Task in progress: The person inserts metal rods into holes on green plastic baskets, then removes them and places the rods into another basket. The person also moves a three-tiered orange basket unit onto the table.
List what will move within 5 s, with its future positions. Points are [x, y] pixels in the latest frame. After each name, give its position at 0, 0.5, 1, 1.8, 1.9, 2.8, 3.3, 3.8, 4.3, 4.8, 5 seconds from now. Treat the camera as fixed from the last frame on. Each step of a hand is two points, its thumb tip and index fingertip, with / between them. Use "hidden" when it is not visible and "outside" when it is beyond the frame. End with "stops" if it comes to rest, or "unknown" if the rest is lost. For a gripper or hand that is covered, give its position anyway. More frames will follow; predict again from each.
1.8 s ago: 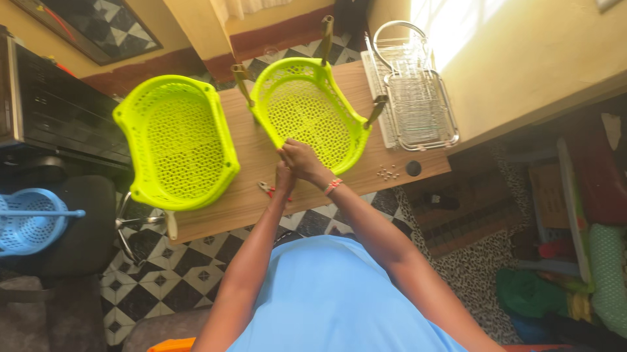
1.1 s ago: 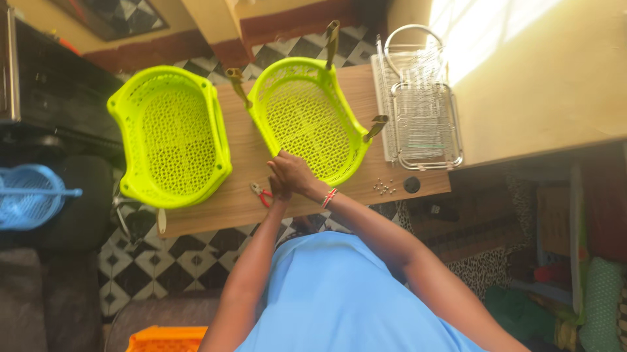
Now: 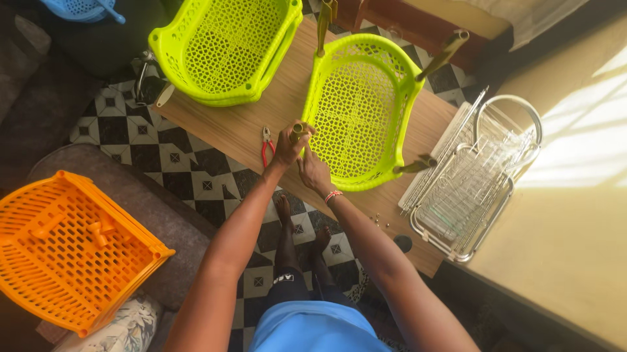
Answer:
long bronze rod: [298, 134] [298, 136] [290, 74] [237, 103] [230, 94] [213, 71] [216, 62] stops
left hand: [306, 133]/[306, 131] [301, 126]/[302, 133] [304, 64]/[297, 67] [189, 83]/[181, 70] [179, 73]/[172, 66] [216, 74]/[209, 54] [241, 72]/[244, 61] [313, 111]/[319, 103] [373, 160]/[376, 152] [396, 172]/[401, 157] [393, 174]/[397, 162]
right hand: [297, 157]/[308, 139] [302, 158]/[306, 143] [292, 158]/[309, 139] [263, 132]/[261, 126] [251, 112]/[250, 111] [219, 67]/[226, 66] [240, 72]/[236, 66] [310, 125]/[311, 110] [372, 172]/[372, 156] [403, 160]/[419, 155] [402, 152]/[400, 159]

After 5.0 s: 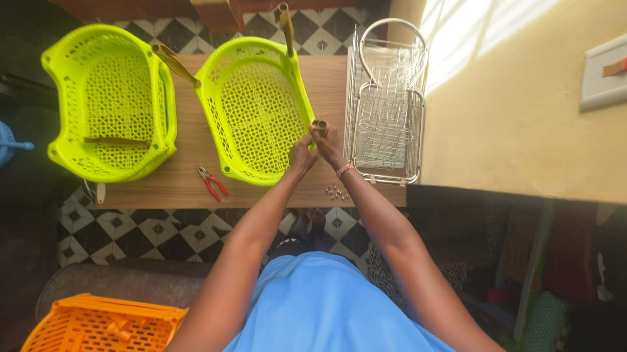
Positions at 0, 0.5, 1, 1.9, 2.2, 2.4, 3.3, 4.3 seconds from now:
long bronze rod: [320, 130] [323, 123] [326, 128] [318, 99] [284, 118] [249, 141] [146, 189] [90, 144]
left hand: [320, 147]/[317, 135] [323, 147]/[318, 136] [321, 145]/[318, 129] [307, 129]/[306, 119] [277, 125]/[271, 116] [237, 141]/[231, 132] [89, 216]/[89, 209] [49, 163]/[39, 156]
right hand: [311, 126]/[314, 132] [321, 119]/[320, 126] [320, 121]/[318, 130] [317, 114]/[310, 93] [291, 144]/[285, 116] [273, 162]/[268, 143] [178, 185]/[181, 172] [105, 150]/[116, 134]

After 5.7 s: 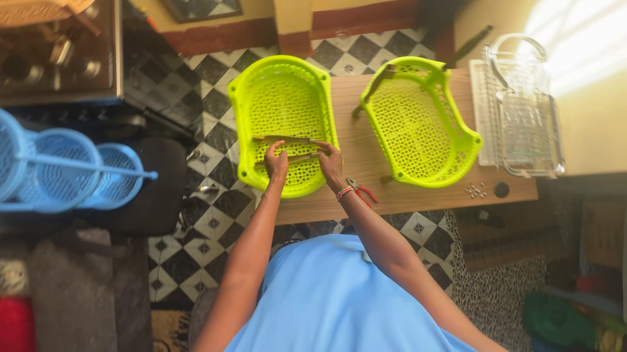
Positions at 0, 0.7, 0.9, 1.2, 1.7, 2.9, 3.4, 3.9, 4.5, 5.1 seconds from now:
green perforated plastic basket: [419, 122] [416, 116] [413, 114] [412, 116] [410, 121] [409, 120] [409, 111] stops
long bronze rod: [378, 82] [378, 82] [378, 82] [366, 78] [363, 82] [357, 52] [316, 79] [280, 122] [279, 123] [286, 124]
left hand: [284, 152]/[283, 142] [338, 119]/[344, 109] [345, 113]/[347, 105] [362, 98]/[354, 88] [364, 80]/[362, 90] [371, 55]/[369, 63] [334, 75]/[332, 75] [249, 123]/[240, 123] [256, 128]/[244, 118] [269, 121]/[261, 108]
right hand: [320, 151]/[317, 142] [368, 117]/[370, 108] [361, 107]/[366, 95] [358, 107]/[362, 97] [356, 110]/[354, 107] [351, 113]/[355, 103] [353, 92]/[350, 85] [314, 114]/[313, 107] [304, 128]/[310, 110] [311, 129]/[313, 106]

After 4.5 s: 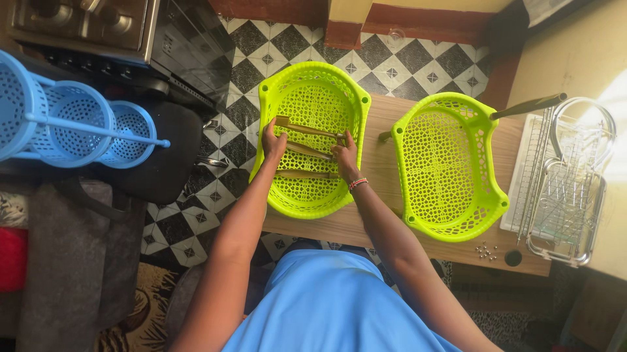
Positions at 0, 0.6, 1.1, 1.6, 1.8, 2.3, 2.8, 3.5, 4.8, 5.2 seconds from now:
long bronze rod: [310, 130] [317, 134] [297, 127] stops
long bronze rod: [529, 106] [529, 106] [529, 106] [529, 106] [529, 106] [529, 106] [529, 106] [501, 109] [510, 127] [472, 154]
left hand: [284, 131]/[275, 116] [300, 132]/[297, 115] [371, 159]/[374, 143] [439, 186]/[444, 174] [447, 187]/[454, 175] [461, 154]/[467, 143] [491, 132]/[492, 111] [488, 126]/[497, 95] [481, 117]/[483, 112] [462, 142]/[458, 132]
right hand: [335, 147]/[347, 128] [342, 154]/[352, 128] [406, 178]/[414, 154] [482, 202]/[488, 185] [488, 201]/[493, 186] [508, 165]/[513, 152] [525, 119]/[536, 103] [490, 104]/[490, 112] [494, 131]/[494, 142] [464, 169]/[462, 167]

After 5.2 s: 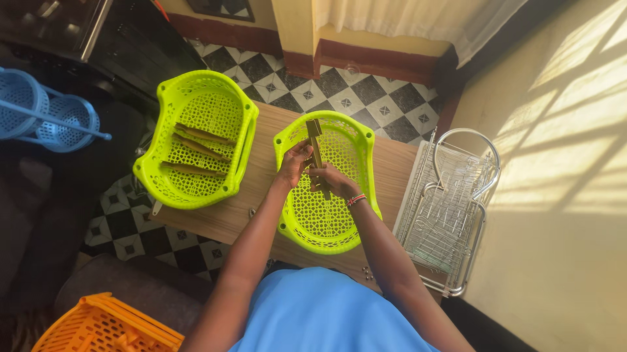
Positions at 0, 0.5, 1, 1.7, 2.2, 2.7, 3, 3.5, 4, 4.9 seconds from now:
green perforated plastic basket: [326, 182] [326, 182] [326, 182] [326, 182] [326, 182] [326, 182] [327, 176] [318, 159] [299, 160] [283, 206]
long bronze rod: [318, 158] [233, 143] [192, 131] [202, 115] stops
left hand: [310, 146]/[313, 138] [222, 140]/[219, 139] [188, 125]/[188, 127] [207, 118]/[204, 122] [220, 129]/[222, 125] [267, 156]/[262, 143] [289, 182]/[278, 172] [277, 176]/[279, 176] [244, 176]/[245, 166] [298, 232]/[291, 199]
right hand: [307, 171]/[311, 171] [261, 160]/[267, 157] [224, 143]/[239, 131] [222, 137]/[245, 132] [226, 139]/[243, 128] [282, 159]/[291, 147] [352, 176]/[360, 163] [367, 175]/[377, 164] [353, 180]/[360, 162] [316, 243]/[335, 223]

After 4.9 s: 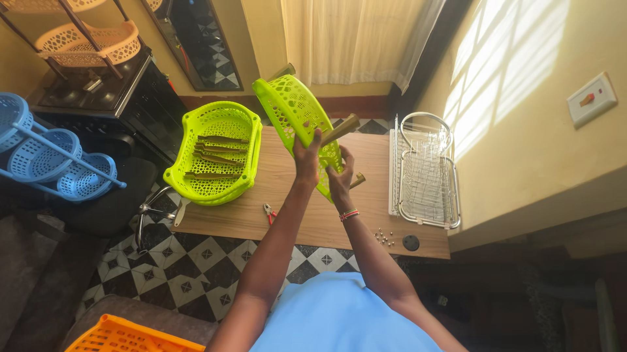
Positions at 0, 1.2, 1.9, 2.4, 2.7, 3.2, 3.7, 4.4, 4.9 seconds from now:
green perforated plastic basket: [302, 132] [311, 98] [302, 110] [304, 115] [298, 120] [291, 118] [290, 124] [296, 125] [298, 127]
short bronze basket leg: [340, 129] [341, 146] [348, 142] [358, 142] [366, 135] [354, 139] [359, 164] [349, 171] [348, 169]
left hand: [317, 130]/[308, 120] [314, 133]/[318, 129] [327, 137]/[320, 131] [331, 146]/[326, 143] [307, 152]/[309, 146] [290, 151]/[298, 147] [281, 154]/[292, 153] [284, 148]/[294, 153] [286, 152]/[295, 154]
right hand: [329, 164]/[339, 146] [359, 120]/[355, 141] [372, 117]/[361, 124] [388, 127]/[376, 130] [385, 121]/[380, 115] [358, 138]/[350, 132] [359, 171]/[364, 162] [352, 173]/[352, 164] [353, 173]/[352, 157]

